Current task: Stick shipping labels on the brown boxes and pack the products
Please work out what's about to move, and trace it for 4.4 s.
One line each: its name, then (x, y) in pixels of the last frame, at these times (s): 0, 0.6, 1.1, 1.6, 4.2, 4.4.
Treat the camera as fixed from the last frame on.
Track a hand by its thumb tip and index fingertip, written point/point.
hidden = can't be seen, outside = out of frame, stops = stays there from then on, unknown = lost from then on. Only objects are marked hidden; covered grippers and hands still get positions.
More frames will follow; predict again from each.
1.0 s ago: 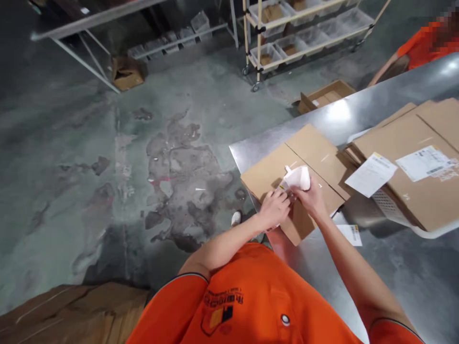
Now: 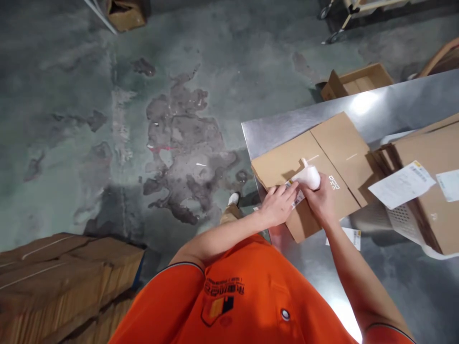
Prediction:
long strip of shipping labels: (287, 199) (287, 208) (284, 202) (289, 198) (333, 192) (341, 209)
white packing slip with yellow mark: (308, 177) (329, 175) (314, 171) (315, 172) hidden (358, 201)
left hand: (293, 205)/(297, 190) (301, 189)/(302, 183) (293, 178)/(307, 170) (293, 192)/(298, 193) (336, 188)/(324, 197) (368, 220)/(365, 213)
right hand: (300, 182)/(309, 175) (318, 179)/(328, 179) (306, 180)/(317, 171) (306, 178)/(315, 175) unknown

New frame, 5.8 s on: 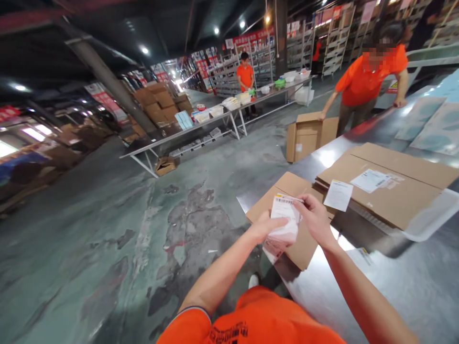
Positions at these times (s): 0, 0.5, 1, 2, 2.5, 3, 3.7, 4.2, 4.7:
long strip of shipping labels: (281, 232) (278, 242) (281, 239) (273, 248) (266, 247) (274, 244) (282, 240) (285, 246) (286, 237)
white packing slip with yellow mark: (285, 212) (286, 214) (288, 222) (289, 222) (274, 213) (287, 227) (319, 194) (294, 212) (299, 227)
left hand: (290, 222)/(288, 211) (283, 232)/(285, 232) (280, 240)/(280, 242) (274, 235)/(277, 235) (258, 225)/(261, 222) unknown
right hand: (294, 201)/(295, 203) (296, 205)/(302, 192) (293, 205)/(290, 201) (302, 205)/(306, 213) (281, 243)/(277, 227) (285, 222)/(280, 231) (302, 203)/(309, 198) (287, 215)/(290, 213) (288, 226)/(291, 223)

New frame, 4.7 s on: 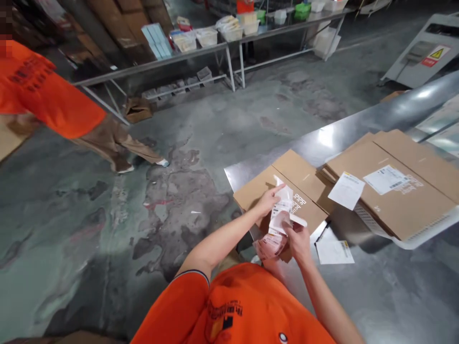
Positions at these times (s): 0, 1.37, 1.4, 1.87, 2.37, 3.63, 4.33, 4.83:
long strip of shipping labels: (276, 227) (269, 221) (270, 220) (264, 219) (265, 223) stops
white packing slip with yellow mark: (294, 222) hidden hidden (281, 183) (276, 185) stops
left hand: (283, 199)/(283, 184) (277, 190)/(277, 190) (277, 191)/(276, 191) (269, 198)/(274, 187) (268, 202)/(274, 186) (268, 202)/(273, 189) (268, 201)/(272, 186) (269, 201)/(269, 177)

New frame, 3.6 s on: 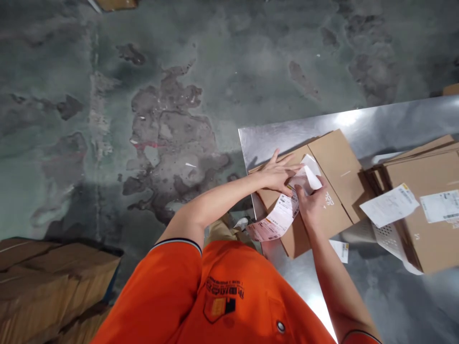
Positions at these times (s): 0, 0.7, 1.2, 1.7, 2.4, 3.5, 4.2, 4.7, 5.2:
long strip of shipping labels: (278, 217) (278, 217) (277, 216) (281, 218) (281, 217) (293, 274) (289, 288) (289, 266) (302, 254)
white packing slip with yellow mark: (307, 175) (307, 175) (309, 174) (309, 171) (308, 182) (328, 251) (325, 259) (369, 238) (337, 234)
left hand: (290, 192)/(300, 178) (292, 193)/(301, 174) (293, 193)/(302, 163) (300, 191)/(299, 183) (304, 186)/(300, 183) (314, 270)/(300, 253) (299, 270)/(279, 264) (306, 238)/(286, 242) (359, 229)/(349, 225)
right hand: (297, 185)/(314, 177) (297, 185)/(315, 176) (296, 184)/(328, 173) (304, 174)/(324, 170) (318, 183)/(314, 179) (372, 268)/(349, 250) (381, 267)/(347, 256) (428, 259)/(388, 250) (346, 240)/(330, 230)

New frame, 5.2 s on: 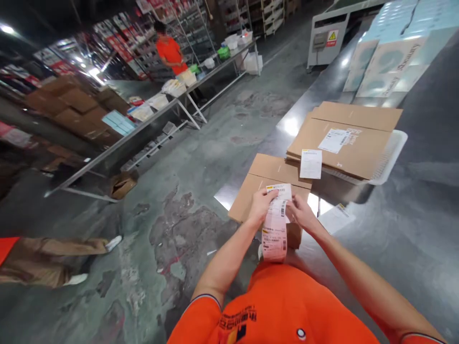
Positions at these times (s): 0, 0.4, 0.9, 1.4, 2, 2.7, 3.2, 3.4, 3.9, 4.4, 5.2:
long strip of shipping labels: (275, 229) (276, 222) (278, 225) (283, 223) (289, 221) (287, 215) (277, 205) (276, 203) (275, 202) (276, 203) (280, 206)
white packing slip with yellow mark: (280, 200) (283, 210) (292, 208) (294, 199) (295, 194) (318, 196) (312, 191) stops
left hand: (280, 188)/(279, 190) (283, 205)/(280, 208) (284, 209)/(278, 199) unknown
right hand: (282, 199)/(282, 202) (302, 208)/(299, 210) (301, 204)/(302, 212) (298, 204)/(298, 212) (305, 203)/(300, 194) (319, 187)/(321, 190) (315, 182)/(317, 186) stops

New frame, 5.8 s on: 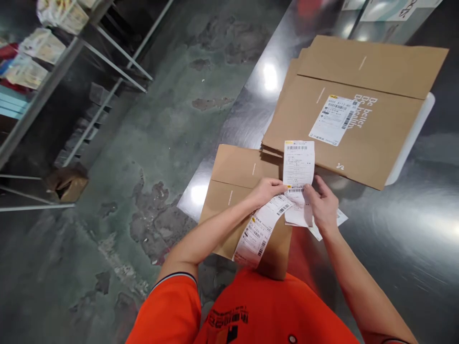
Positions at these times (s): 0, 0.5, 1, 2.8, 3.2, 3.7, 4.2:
long strip of shipping labels: (259, 229) (256, 232) (265, 240) (240, 294) (238, 316) (253, 280) (248, 313)
white packing slip with yellow mark: (297, 205) (296, 209) (298, 210) (302, 232) stops
left hand: (288, 188)/(288, 193) (285, 195)/(279, 180) (297, 200)/(293, 200) (248, 303)/(248, 294) (243, 330)/(249, 308) (261, 288)/(260, 273) (250, 313)/(252, 305)
right hand: (304, 185)/(310, 177) (311, 186)/(306, 190) (309, 185)/(306, 186) (239, 270)/(241, 254) (275, 246)/(270, 227) (279, 235)/(281, 212) (245, 286)/(241, 274)

